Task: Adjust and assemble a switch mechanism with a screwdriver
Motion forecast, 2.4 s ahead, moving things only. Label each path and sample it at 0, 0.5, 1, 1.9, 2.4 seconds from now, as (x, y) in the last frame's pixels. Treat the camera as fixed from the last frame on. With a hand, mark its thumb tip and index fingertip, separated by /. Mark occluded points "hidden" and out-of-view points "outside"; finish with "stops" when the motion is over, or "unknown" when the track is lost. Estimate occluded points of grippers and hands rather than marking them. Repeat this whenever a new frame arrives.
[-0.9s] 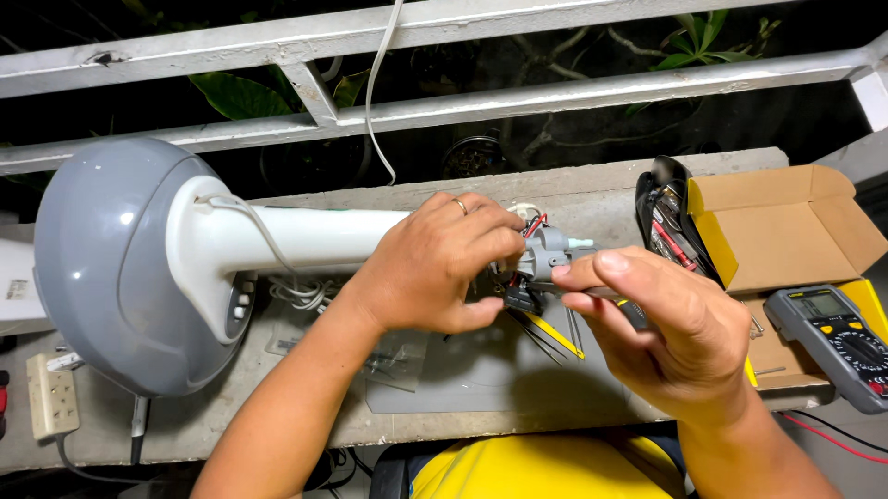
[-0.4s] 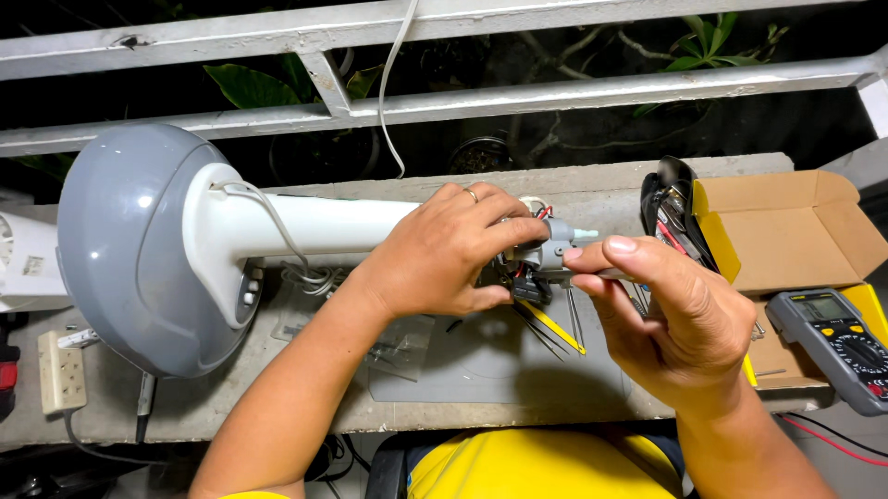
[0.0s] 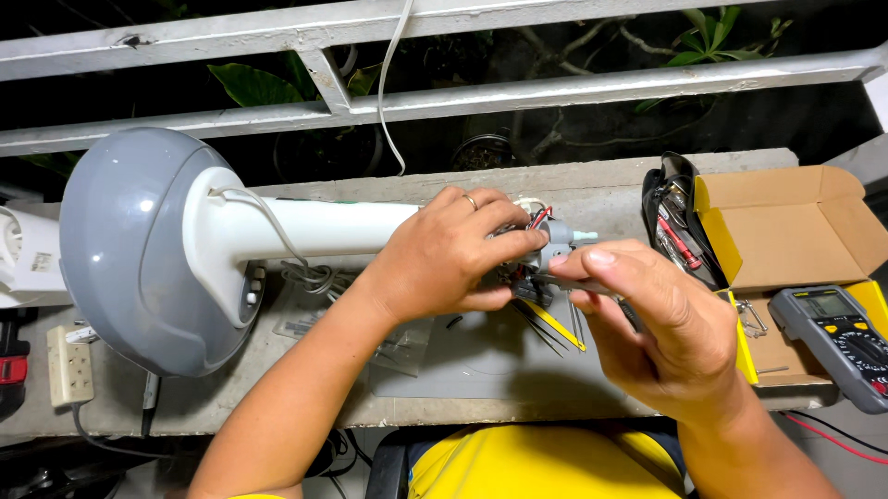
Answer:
slim metal screwdriver: (586, 284) (592, 271) (601, 286) (600, 287) (595, 303)
left hand: (505, 291)/(538, 239) (547, 288)/(541, 219) (543, 294)/(541, 229) (509, 288)/(542, 229) (518, 293)/(544, 236)
right hand: (583, 291)/(594, 261) (610, 275)/(625, 252) (569, 291)/(588, 275) (565, 290)/(580, 275) (556, 303)/(570, 285)

